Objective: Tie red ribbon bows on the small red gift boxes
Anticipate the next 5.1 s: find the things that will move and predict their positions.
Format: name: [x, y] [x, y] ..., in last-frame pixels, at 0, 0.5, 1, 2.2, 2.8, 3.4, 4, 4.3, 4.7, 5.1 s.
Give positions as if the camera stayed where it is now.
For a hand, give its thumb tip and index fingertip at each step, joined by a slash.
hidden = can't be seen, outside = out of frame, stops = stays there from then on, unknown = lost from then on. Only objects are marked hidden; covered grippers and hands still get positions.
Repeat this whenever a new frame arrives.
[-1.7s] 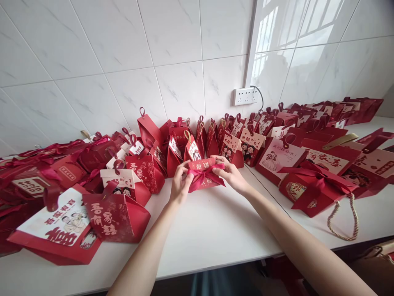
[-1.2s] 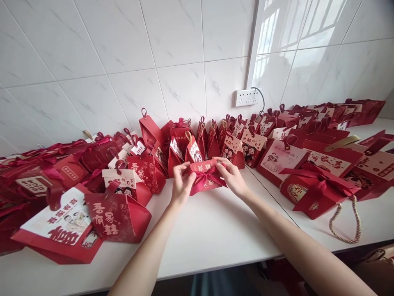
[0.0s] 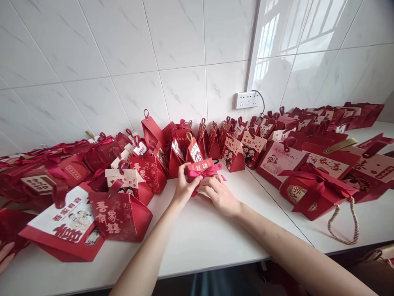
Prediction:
left hand: [201, 175]/[191, 165] [205, 177]/[190, 166] [204, 178]/[190, 166] [202, 174]/[190, 166] [201, 175]/[190, 166] [193, 172]/[190, 177] [191, 170]/[188, 177] [190, 169]/[186, 175] [194, 171]/[187, 173] [199, 174]/[188, 161]
right hand: [201, 192]/[195, 190] [200, 197]/[189, 196] [199, 204]/[187, 205] [215, 181]/[222, 186] [211, 172]/[217, 177] [214, 167]/[219, 175] [215, 168]/[220, 176] [215, 166]/[218, 174] [208, 176]/[214, 174] [209, 180]/[214, 173]

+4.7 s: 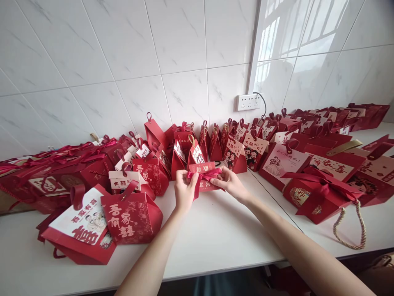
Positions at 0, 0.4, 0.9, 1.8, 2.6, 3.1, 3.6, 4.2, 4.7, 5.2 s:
left hand: [196, 173]/[189, 175] [201, 176]/[190, 163] [203, 176]/[191, 167] [204, 178]/[193, 168] [204, 179]/[193, 169] [205, 179]/[193, 168] [206, 180]/[195, 168] stops
right hand: [210, 178]/[216, 176] [212, 182]/[217, 175] [207, 193]/[219, 202] [199, 207]/[204, 214] [200, 209]/[205, 216] [200, 210]/[205, 217] [198, 211]/[205, 217] [197, 214]/[206, 219] [198, 216]/[207, 222] [194, 213]/[204, 220]

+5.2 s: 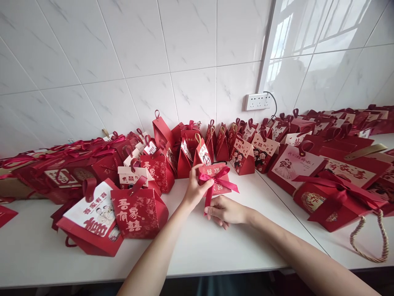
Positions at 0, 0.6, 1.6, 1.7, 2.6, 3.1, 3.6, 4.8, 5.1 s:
left hand: [212, 180]/[204, 166] [212, 179]/[204, 167] [210, 177]/[202, 166] [210, 177]/[202, 166] [215, 180]/[203, 166] [216, 181]/[210, 170] [214, 180]/[209, 171] [195, 170]/[196, 176] [195, 170]/[195, 177]
right hand: [201, 212]/[210, 220] [204, 214]/[214, 222] [223, 180]/[224, 199] [229, 168]/[229, 182] [221, 173]/[223, 176] [221, 173]/[223, 177] [222, 171]/[223, 177] stops

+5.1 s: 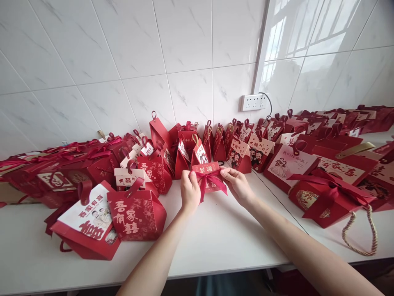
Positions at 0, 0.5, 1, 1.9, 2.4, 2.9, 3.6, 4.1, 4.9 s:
left hand: [192, 171]/[193, 177] [193, 169]/[193, 176] [206, 178]/[192, 162] [200, 173]/[191, 163] [202, 175]/[199, 177] [194, 171]/[192, 173] [203, 172]/[192, 165] [205, 175]/[193, 168] [207, 177]/[194, 168]
right hand: [221, 170]/[223, 176] [217, 173]/[218, 172] [214, 180]/[217, 166] [219, 171]/[218, 170] [219, 169]/[222, 180] [219, 171]/[221, 177] [218, 169]/[219, 174] [204, 202]/[217, 214] [197, 211]/[204, 218]

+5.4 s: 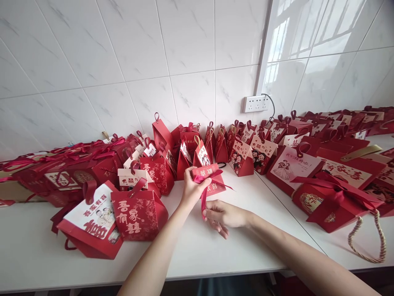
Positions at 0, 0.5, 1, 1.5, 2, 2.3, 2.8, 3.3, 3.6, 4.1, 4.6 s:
left hand: [210, 179]/[197, 170] [210, 177]/[197, 169] [218, 184]/[205, 169] [212, 178]/[196, 165] [203, 175]/[200, 178] [201, 174]/[199, 178] [200, 174]/[199, 178] [200, 173]/[198, 177] [200, 173]/[198, 177] [206, 178]/[206, 174] [198, 172]/[198, 174]
right hand: [199, 213]/[206, 220] [206, 208]/[211, 219] [220, 172]/[228, 180] [222, 172]/[224, 178] [221, 172]/[224, 177] [222, 172]/[225, 177] [225, 172]/[229, 177] [225, 170]/[227, 176] [222, 171]/[225, 172] [216, 184]/[222, 186] [212, 190]/[220, 191]

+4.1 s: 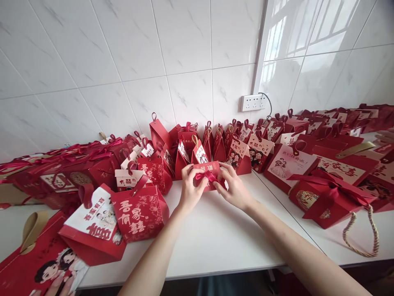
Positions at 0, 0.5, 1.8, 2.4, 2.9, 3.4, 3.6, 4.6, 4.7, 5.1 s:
small red gift box with ribbon: [207, 176] [205, 182] [283, 246] outside [239, 273] [238, 264] [238, 268] stops
left hand: [204, 178]/[204, 174] [196, 172]/[196, 173] [211, 142]/[204, 154] [213, 125]/[205, 142] [216, 204]/[211, 205] [225, 232]/[223, 230] [223, 233]/[224, 230] [215, 227]/[218, 233] [214, 226]/[218, 232] [213, 223]/[216, 228]
right hand: [214, 183]/[220, 185] [210, 189]/[218, 190] [274, 122]/[264, 135] [262, 148]/[242, 147] [234, 203]/[226, 199] [234, 229]/[229, 232] [235, 231]/[233, 234] [234, 228]/[233, 232] [232, 230]/[228, 232] [234, 224]/[231, 225]

